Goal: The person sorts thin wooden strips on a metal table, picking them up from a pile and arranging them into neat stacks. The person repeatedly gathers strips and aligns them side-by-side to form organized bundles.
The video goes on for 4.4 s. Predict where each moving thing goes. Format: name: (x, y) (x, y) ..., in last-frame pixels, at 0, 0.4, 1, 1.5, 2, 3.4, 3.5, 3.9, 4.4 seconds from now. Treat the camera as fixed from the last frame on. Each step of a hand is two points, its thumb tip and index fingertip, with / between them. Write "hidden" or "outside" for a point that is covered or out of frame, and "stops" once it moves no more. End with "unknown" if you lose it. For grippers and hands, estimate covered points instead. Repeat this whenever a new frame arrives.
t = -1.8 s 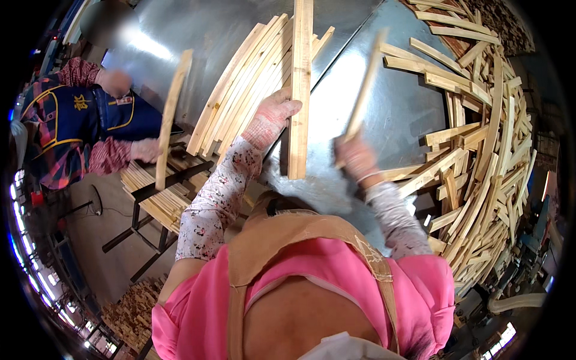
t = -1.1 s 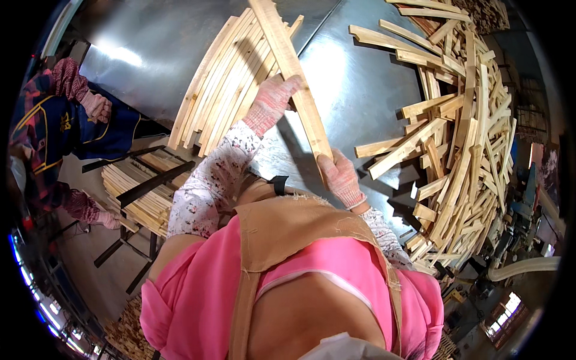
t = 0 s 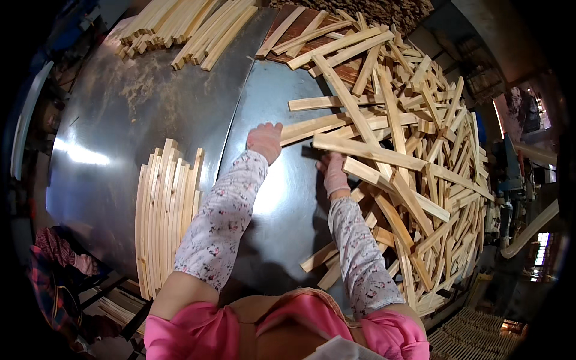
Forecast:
small bunch of wooden strips: (326, 125) (282, 171) (242, 224) (254, 220) (240, 230) (153, 232) (147, 227) (151, 220) (143, 205)
curved wooden strip: hidden (343, 155) (281, 112) (307, 99) (253, 202) (188, 205) (178, 214) (163, 221) (152, 209)
left hand: (276, 143)/(275, 130) (252, 216)/(250, 212) (213, 275)/(242, 271) (219, 276)/(246, 272) (235, 281)/(244, 273) (157, 283)/(159, 262) (137, 268)/(143, 257) (128, 252)/(133, 246) (166, 264)/(139, 241)
right hand: (333, 147)/(331, 146) (341, 147)/(336, 154) (307, 165)/(316, 148) (329, 148)/(333, 136) (242, 263)/(245, 245) (175, 255)/(179, 246) (168, 270)/(180, 250) (158, 282)/(160, 260) (301, 115)/(330, 101)

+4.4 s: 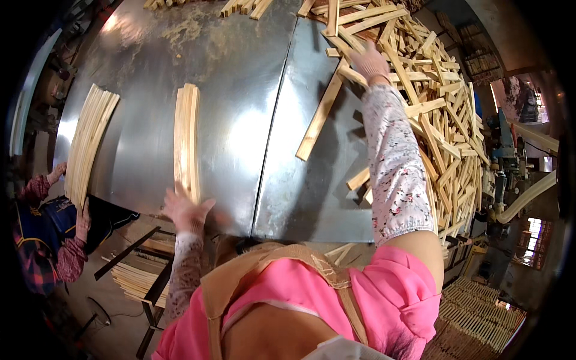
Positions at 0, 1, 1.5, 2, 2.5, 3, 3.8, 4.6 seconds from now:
small bunch of wooden strips: (185, 139) (193, 134) (192, 137) (187, 156) stops
pale wooden strip: (351, 48) (197, 143) (210, 153) (210, 153) (210, 153) hidden hidden hidden
long knotted wooden strip: hidden (288, 184) (265, 202) (290, 142) (268, 141) (233, 172) hidden hidden
flat wooden strip: (321, 112) (321, 112) (321, 112) (321, 112) (271, 148) (229, 169) hidden hidden
pair of wooden strips: hidden hidden hidden (372, 85) (351, 97) (244, 165) (218, 163) hidden
wide curved wooden strip: hidden hidden hidden hidden hidden hidden (166, 177) (206, 102)
left hand: (209, 201)/(177, 181) (201, 190)/(182, 170) (202, 196)/(180, 175) (281, 190)/(271, 171) (274, 180)/(267, 160) (228, 185)/(208, 170) (168, 219)/(175, 214) (200, 141)/(202, 138)
right hand: (351, 53)/(368, 47) (248, 190)/(251, 183) (275, 182)/(266, 168) (352, 79)/(349, 67) (332, 56)/(332, 61) (225, 173)/(248, 154) (206, 171)/(229, 144) (263, 168)/(261, 161)

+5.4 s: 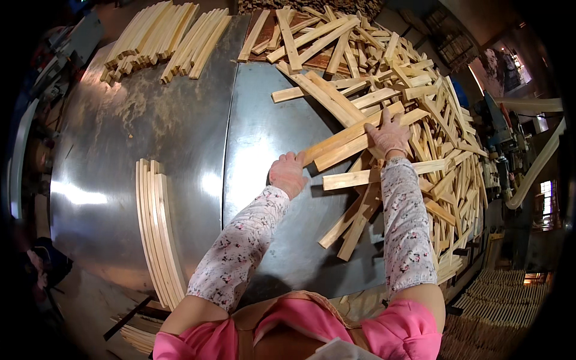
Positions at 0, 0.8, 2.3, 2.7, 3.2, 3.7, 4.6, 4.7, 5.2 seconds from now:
tan wooden strip: (349, 135) (213, 199) (181, 219) (177, 202) (174, 219) (174, 219) hidden hidden hidden
short wooden strip: (364, 143) (242, 197) (193, 218) (186, 209) hidden hidden hidden hidden hidden
pale flat wooden strip: (383, 175) (383, 175) (383, 175) (372, 184) (332, 220) (191, 237) hidden hidden hidden
brownish wooden strip: hidden (408, 202) (408, 202) (408, 202) (408, 202) (376, 222) (198, 238) hidden hidden
left hand: (304, 176)/(296, 155) (231, 260)/(219, 247) (198, 277)/(179, 263) (208, 259)/(183, 240) (316, 232)/(304, 223) (196, 268)/(180, 260) (241, 243)/(219, 223) (288, 228)/(274, 201) (336, 226)/(337, 200)
right hand: (367, 126)/(387, 109) (230, 217)/(235, 197) (200, 269)/(203, 258) (345, 197)/(334, 198) (336, 238)/(321, 236) (329, 231)/(324, 227) (366, 171)/(353, 172) (335, 191)/(335, 190) (416, 225)/(423, 210)

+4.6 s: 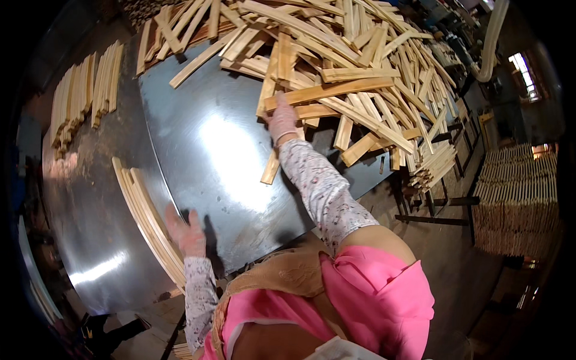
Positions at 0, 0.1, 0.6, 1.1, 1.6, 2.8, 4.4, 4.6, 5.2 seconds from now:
orange-brown wooden strip: (328, 91) (318, 100) (320, 100) (188, 179) (117, 204) hidden hidden hidden hidden
thin pale wooden strip: (367, 122) (367, 122) (365, 116) (250, 158) (169, 236) hidden hidden hidden hidden
knotted wooden strip: hidden hidden hidden hidden hidden (196, 138) (161, 219) (163, 223) hidden
long curved wooden strip: hidden hidden hidden hidden hidden hidden (289, 135) (291, 120) (277, 143)
left hand: (193, 213)/(169, 206) (218, 180)/(196, 164) (272, 160)/(261, 136) (210, 225)/(224, 218) (161, 227)/(165, 224) (204, 148)/(206, 150) (189, 245)/(170, 240) (205, 224)/(186, 216) (265, 203)/(265, 202)
right hand: (274, 97)/(265, 105) (253, 129)/(256, 129) (357, 123)/(358, 105) (261, 163)/(256, 154) (201, 252)/(197, 241) (242, 100)/(249, 86) (235, 188)/(234, 168) (291, 152)/(302, 136) (333, 171)/(321, 151)

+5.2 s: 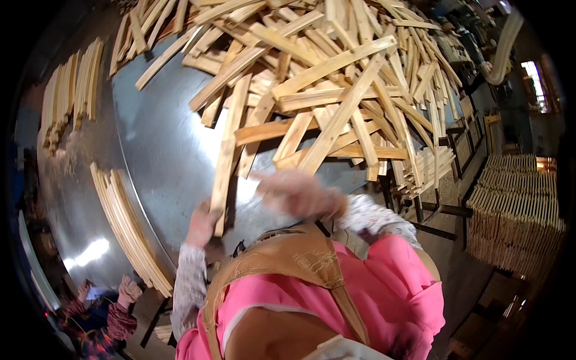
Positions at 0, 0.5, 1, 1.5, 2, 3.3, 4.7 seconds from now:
long curved wooden strip: (229, 151) (182, 103) (237, 43) (165, 177) (152, 214) hidden hidden
long flat wooden strip: (342, 115) (343, 117) (380, 60) outside (152, 51) hidden hidden
bundle of aligned wooden strips: hidden hidden (131, 230) (131, 230) (131, 230) (140, 234) (69, 200)
left hand: (219, 211)/(221, 207) (176, 197)/(162, 183) (210, 113)/(199, 99) (193, 232)/(202, 218) (194, 245)/(185, 234) (174, 257)/(157, 252) (77, 246)/(72, 223)
right hand: (274, 193)/(260, 170) (344, 92)/(368, 82) (376, 90)/(391, 73) (307, 32)/outside (182, 53)/(180, 35) (155, 159)/(157, 148) (95, 219)/(78, 191)

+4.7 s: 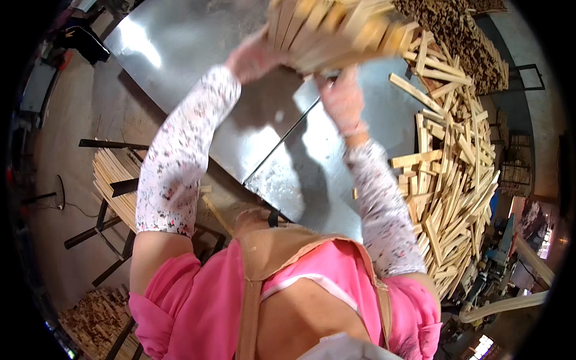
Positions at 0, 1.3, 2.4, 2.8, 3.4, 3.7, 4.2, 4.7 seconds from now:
bundle of aligned wooden strips: (331, 34) (273, 112) stops
knotted wooden strip: hidden hidden (368, 146) (324, 130) (287, 131) hidden hidden hidden
golden wooden strip: hidden hidden hidden hidden (422, 209) (446, 214) (417, 129) (456, 137)
left hand: (272, 41)/(285, 28) (359, 161)/(367, 138) (337, 159)/(340, 164) (282, 177)/(278, 157) (325, 159)/(327, 133) (415, 206)/(414, 189) (419, 139)/(411, 130) (463, 159)/(471, 136)
right hand: (317, 75)/(347, 52) (384, 244)/(391, 236) (408, 227)/(409, 213) (303, 189)/(302, 178) (436, 190)/(447, 191) (421, 224)/(432, 216) (401, 224)/(407, 215) (466, 208)/(476, 210)

